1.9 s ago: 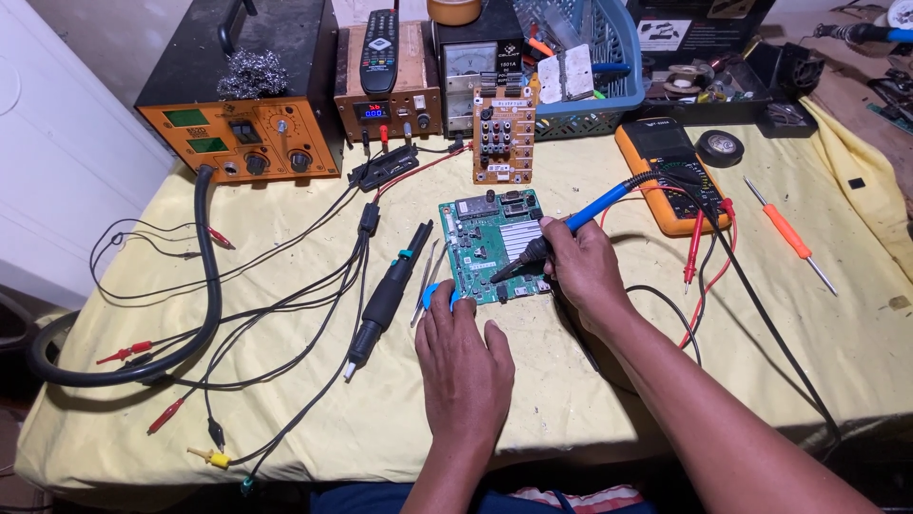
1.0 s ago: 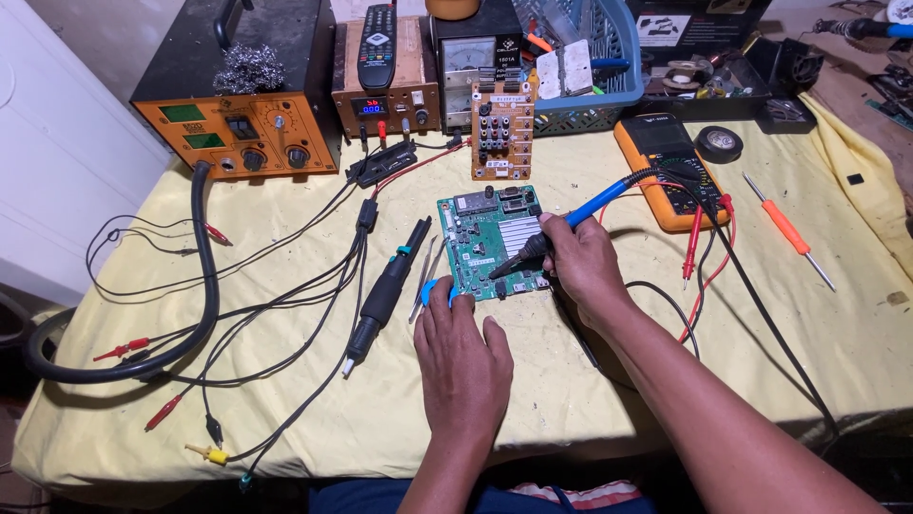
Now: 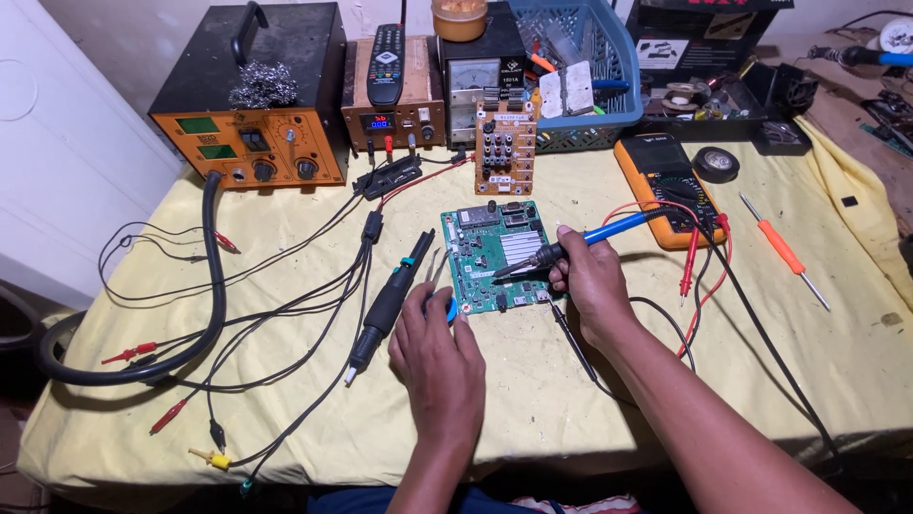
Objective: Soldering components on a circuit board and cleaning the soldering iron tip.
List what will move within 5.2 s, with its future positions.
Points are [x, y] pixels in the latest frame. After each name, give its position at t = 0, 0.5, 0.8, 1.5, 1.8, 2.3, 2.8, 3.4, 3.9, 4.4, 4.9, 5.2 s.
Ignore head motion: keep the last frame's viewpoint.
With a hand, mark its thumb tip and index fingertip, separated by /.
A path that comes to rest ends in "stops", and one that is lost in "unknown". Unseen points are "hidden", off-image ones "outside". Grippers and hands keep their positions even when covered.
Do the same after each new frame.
metal tweezers: [434, 273] [434, 273] [440, 264] [433, 293] [442, 295] [436, 292] [435, 300] stops
left hand: [458, 321]/[454, 294] [435, 287]/[426, 276] [431, 276]/[424, 273] [437, 295]/[434, 273] [443, 297]/[449, 282] [444, 286]/[435, 273] [449, 295]/[435, 282] [454, 301]/[440, 289] [457, 303]/[446, 287] stops
right hand: [562, 228]/[569, 248] [562, 231]/[560, 249] [562, 230]/[561, 249] [566, 230]/[566, 248] [567, 229]/[566, 248] [569, 230]/[568, 248] [567, 231]/[567, 249] [566, 231]/[567, 250] [562, 233]/[562, 249] [553, 235]/[554, 250] [549, 237]/[550, 255] [547, 235]/[548, 255]

